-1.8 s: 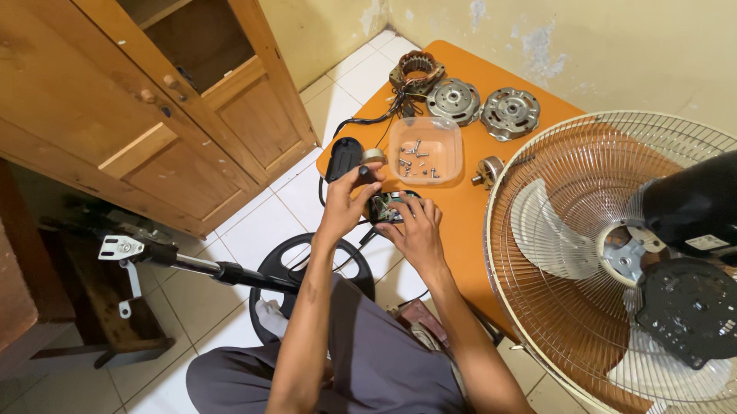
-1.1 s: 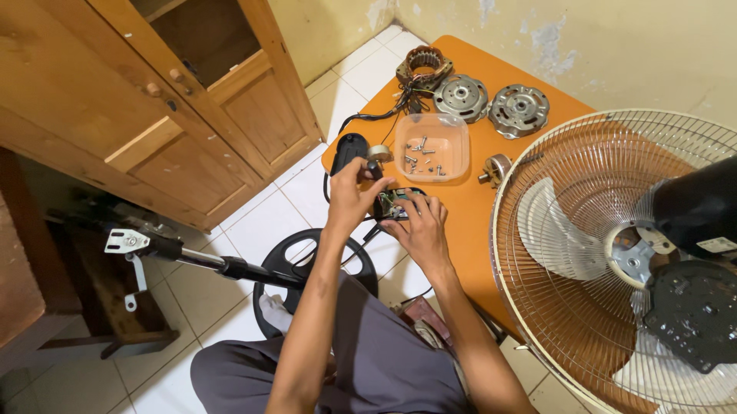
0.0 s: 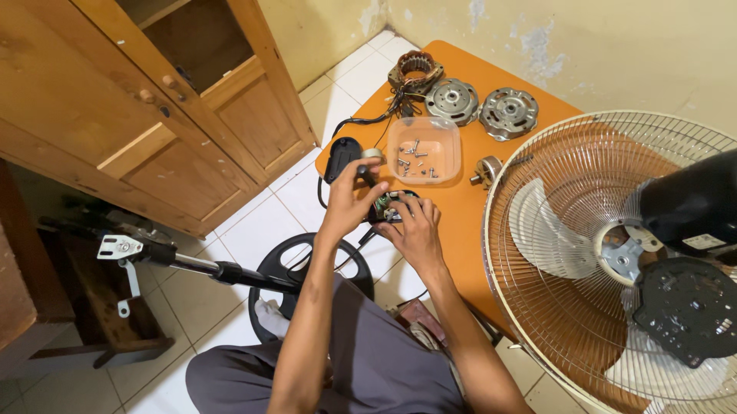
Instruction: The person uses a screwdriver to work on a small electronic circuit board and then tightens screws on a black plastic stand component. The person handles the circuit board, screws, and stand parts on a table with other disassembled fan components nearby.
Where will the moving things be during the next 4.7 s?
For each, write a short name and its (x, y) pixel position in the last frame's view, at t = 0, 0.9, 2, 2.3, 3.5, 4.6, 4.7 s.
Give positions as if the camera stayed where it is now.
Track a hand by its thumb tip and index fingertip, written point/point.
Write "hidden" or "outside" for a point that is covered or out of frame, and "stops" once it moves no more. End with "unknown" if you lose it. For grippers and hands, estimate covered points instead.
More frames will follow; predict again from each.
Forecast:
black-handled screwdriver: (366, 176) (364, 172) (369, 209) (369, 212) stops
black control housing with button holes: (394, 208) (392, 207) (382, 209) stops
left hand: (385, 184)/(377, 161) (378, 181)/(374, 168) (383, 226)/(378, 198) stops
right hand: (379, 227)/(391, 203) (377, 228)/(391, 203) (388, 199)/(385, 192) (384, 218)/(385, 198) stops

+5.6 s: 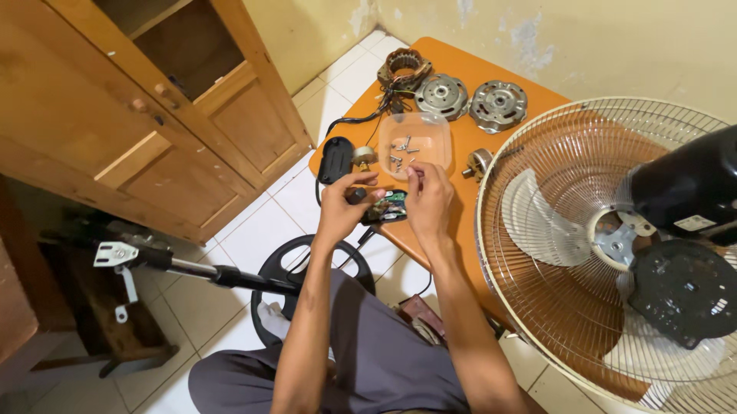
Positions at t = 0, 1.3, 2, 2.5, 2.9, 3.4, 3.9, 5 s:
black-handled screwdriver: (357, 197) (403, 176) (410, 202) (410, 195) (414, 191) (414, 193) (418, 188) (398, 197)
left hand: (382, 193)/(375, 174) (387, 196)/(385, 175) (378, 226)/(371, 191) (378, 230)/(375, 196) stops
right hand: (411, 170)/(413, 166) (401, 193)/(402, 181) (405, 207)/(410, 196) (403, 200)/(411, 195) (406, 198)/(411, 193) (405, 199)/(411, 196) (409, 194)/(414, 190) (399, 209)/(398, 190)

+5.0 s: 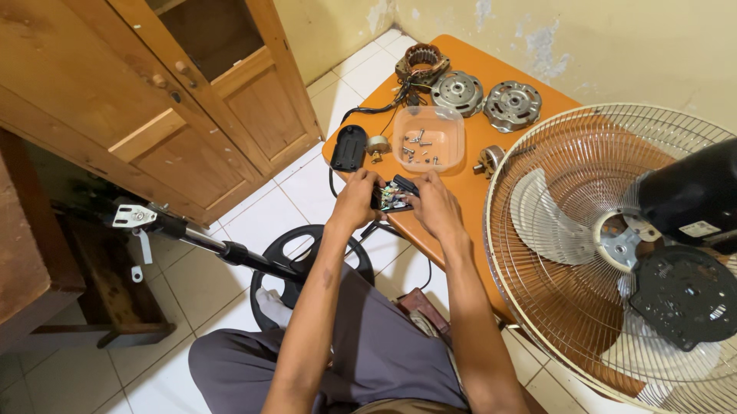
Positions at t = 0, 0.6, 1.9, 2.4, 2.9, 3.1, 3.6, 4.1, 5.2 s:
black-handled screwdriver: (409, 187) (412, 183) (415, 183) (426, 186) (421, 195) (410, 201) (406, 201) (414, 201) (441, 200)
green circuit board with wires: (394, 198) (397, 195) (393, 194) (397, 191) (392, 186) (383, 182) (381, 177) (368, 167) (416, 196)
black control housing with button holes: (396, 201) (397, 199) (395, 201) (398, 203) (397, 204) (395, 202) (396, 198) (406, 192) (418, 189)
left hand: (383, 222)/(381, 186) (382, 222)/(380, 186) (393, 218)/(387, 183) (392, 204)/(386, 181) (389, 200)/(381, 176) (383, 193)/(377, 173) (383, 192)/(372, 170) (377, 180)/(361, 167) (415, 225)/(417, 190)
right hand: (408, 200)/(409, 181) (415, 192)/(415, 182) (406, 186)/(414, 183) (410, 182)/(423, 170) (398, 199)/(410, 189) (390, 212)/(406, 191) (395, 210)/(409, 198) (405, 207)/(419, 198) (421, 199)/(418, 199)

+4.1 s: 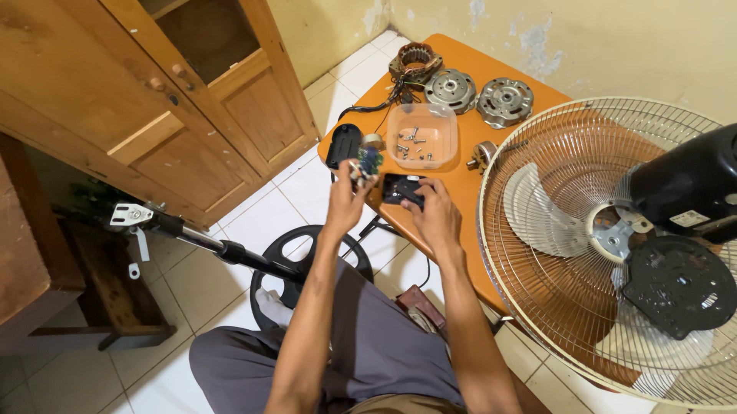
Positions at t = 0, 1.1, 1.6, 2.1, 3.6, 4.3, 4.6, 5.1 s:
black-handled screwdriver: (412, 198) (439, 196) (440, 191) (401, 198) (430, 169) (471, 180) (474, 183) (466, 182)
green circuit board with wires: (366, 164) (413, 192) (412, 188) (387, 189) (414, 170) (452, 180) (455, 182) (447, 179)
thick black motor cable: (346, 113) (346, 113) (346, 113) (346, 113) (312, 143) (330, 137) stops
left hand: (375, 177)/(360, 164) (413, 221)/(415, 186) (405, 209)/(406, 194) (375, 207)/(375, 195) (339, 179)/(320, 154) (366, 177)/(349, 156) (366, 181)/(347, 159) (366, 181)/(341, 153)
right hand: (403, 204)/(417, 196) (418, 195)/(415, 196) (422, 185)/(421, 200) (367, 201)/(379, 188) (410, 165)/(404, 166) (448, 173)/(448, 182) (452, 173)/(452, 186) (444, 172)/(443, 183)

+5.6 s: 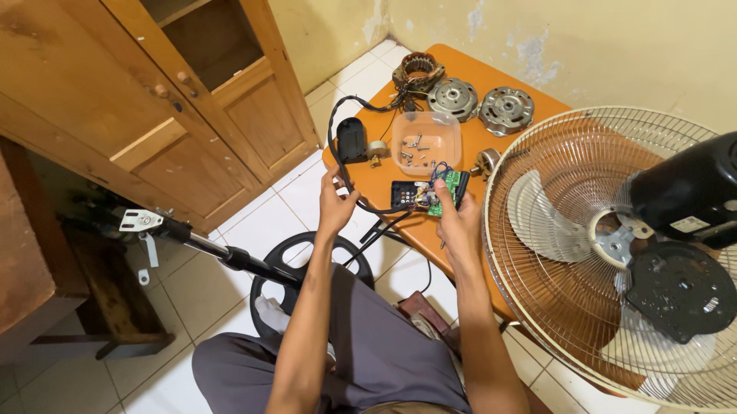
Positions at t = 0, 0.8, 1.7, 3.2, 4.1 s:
black-handled screwdriver: (461, 192) (469, 190) (457, 220) (435, 231) (463, 227)
green circuit board with wires: (441, 191) (450, 190) (462, 186) (461, 196) (446, 209)
thick black motor cable: (333, 149) (336, 164) stops
left hand: (357, 192)/(341, 165) (420, 219)/(418, 204) (432, 209)/(426, 199) (431, 197)/(431, 191) (434, 212)/(433, 204)
right hand: (440, 183)/(439, 193) (449, 181)/(444, 189) (444, 215)/(440, 218) (417, 231)/(419, 231) (453, 222)/(451, 225)

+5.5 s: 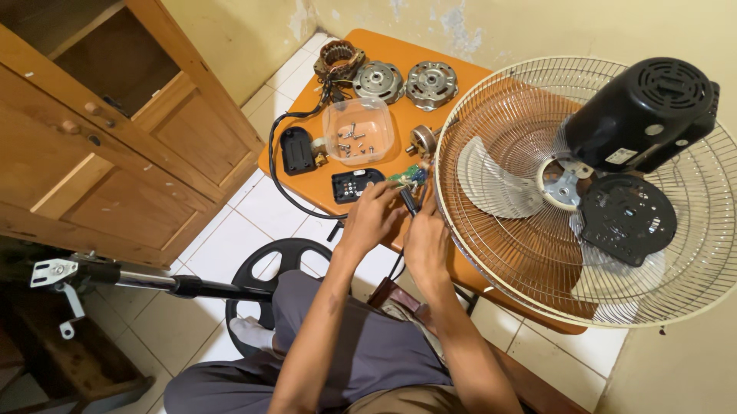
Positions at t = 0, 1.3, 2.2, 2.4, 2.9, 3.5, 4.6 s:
black-handled screwdriver: (410, 202) (396, 186) (382, 194) (373, 197) (339, 190) (274, 213) (97, 286)
left hand: (401, 208)/(400, 188) (359, 193)/(352, 178) (363, 187)/(362, 171) (357, 186)/(357, 174) (304, 193)/(307, 183) (256, 243)/(248, 230) (94, 259)/(80, 244)
right hand: (417, 216)/(439, 185) (384, 187)/(383, 180) (372, 190)/(371, 178) (362, 197)/(363, 188) (365, 189)/(362, 183) (276, 205)/(268, 196) (88, 317)/(91, 289)

